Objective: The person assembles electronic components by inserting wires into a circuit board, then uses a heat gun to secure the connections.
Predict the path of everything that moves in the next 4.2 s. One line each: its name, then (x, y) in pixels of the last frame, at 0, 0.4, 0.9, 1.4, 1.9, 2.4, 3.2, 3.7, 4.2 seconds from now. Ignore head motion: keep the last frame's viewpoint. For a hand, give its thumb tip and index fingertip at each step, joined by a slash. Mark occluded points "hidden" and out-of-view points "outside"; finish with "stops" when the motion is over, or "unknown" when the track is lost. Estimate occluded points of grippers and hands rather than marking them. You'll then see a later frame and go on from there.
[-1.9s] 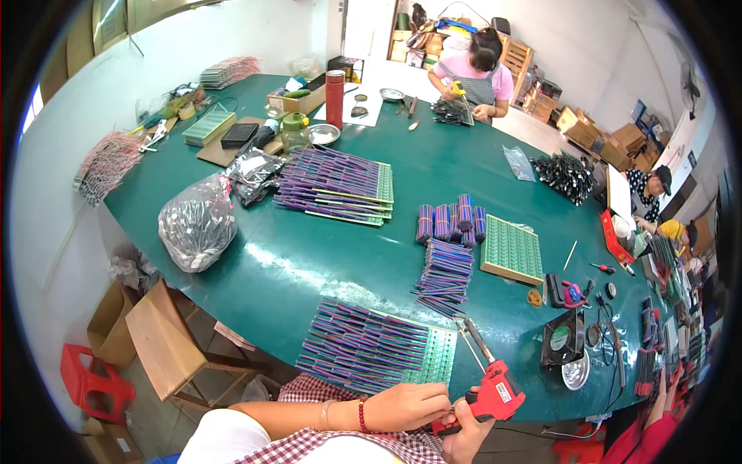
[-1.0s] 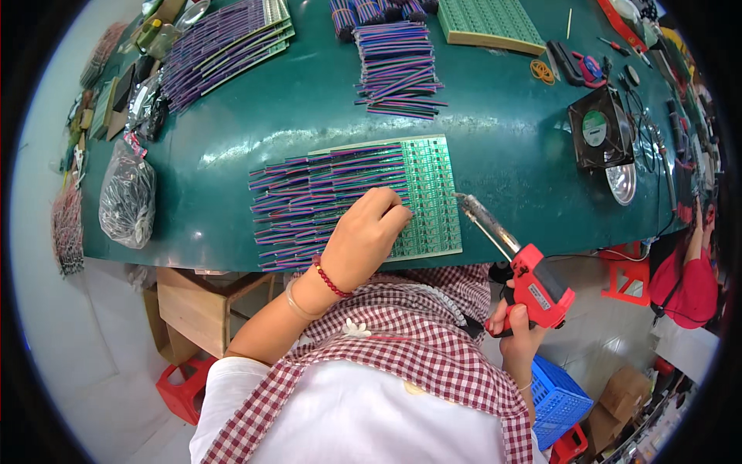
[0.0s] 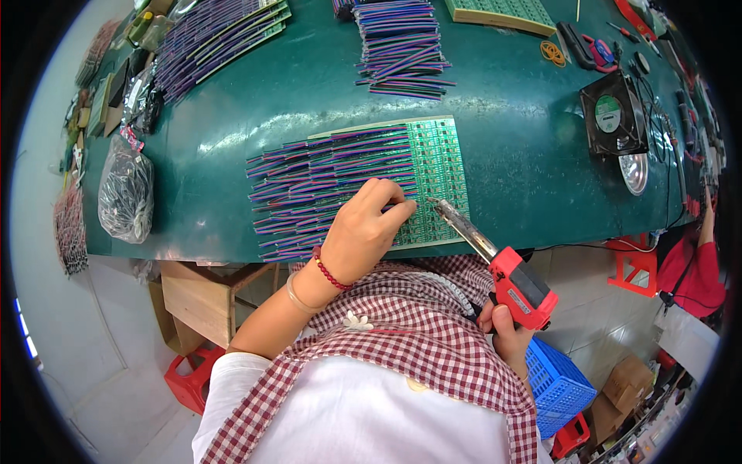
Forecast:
red soldering gun: (516, 283) (513, 278) (519, 282) (510, 285) (516, 288) (512, 289) (510, 291) (525, 251) (568, 253)
left hand: (398, 214)/(411, 206) (399, 211)/(409, 202) (397, 210)/(409, 202) (395, 213)/(411, 201) (393, 214)/(411, 202) (395, 215)/(411, 203) (399, 217)/(417, 204) (391, 216)/(401, 208) (397, 106)/(412, 74)
right hand: (496, 306)/(491, 302) (490, 302)/(487, 303) (496, 306)/(490, 307) (490, 306)/(484, 309) (494, 308)/(486, 315) (490, 309)/(484, 315) (481, 317)/(482, 316) (503, 273)/(496, 269) (549, 266)/(541, 257)

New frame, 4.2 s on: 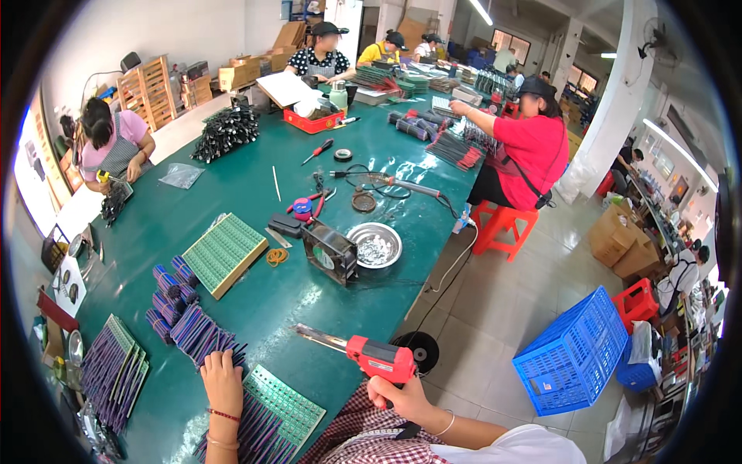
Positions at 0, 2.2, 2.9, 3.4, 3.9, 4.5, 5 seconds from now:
red soldering gun: (378, 357) (392, 331) (392, 339) (392, 364) (387, 401) (386, 405) (385, 408)
small bunch of purple-blue wires: hidden (232, 360) (265, 395) stops
left hand: (237, 374)/(226, 351) (235, 374)/(233, 365) (265, 392)/(259, 391) (273, 415)/(269, 413) (291, 435)/(289, 426) unknown
right hand: (371, 379)/(368, 377) (390, 349)/(379, 343) (389, 356)/(378, 350) (392, 382)/(380, 374) (389, 421)/(389, 420) (387, 429)/(392, 431) (387, 428)/(393, 431)

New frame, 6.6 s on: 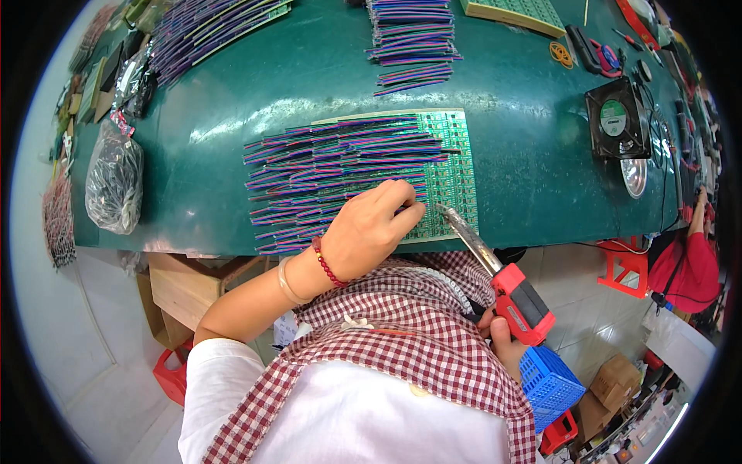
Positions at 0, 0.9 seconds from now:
red soldering gun: (518, 299) (534, 257)
right hand: (489, 319)/(485, 322) (516, 280)/(511, 270)

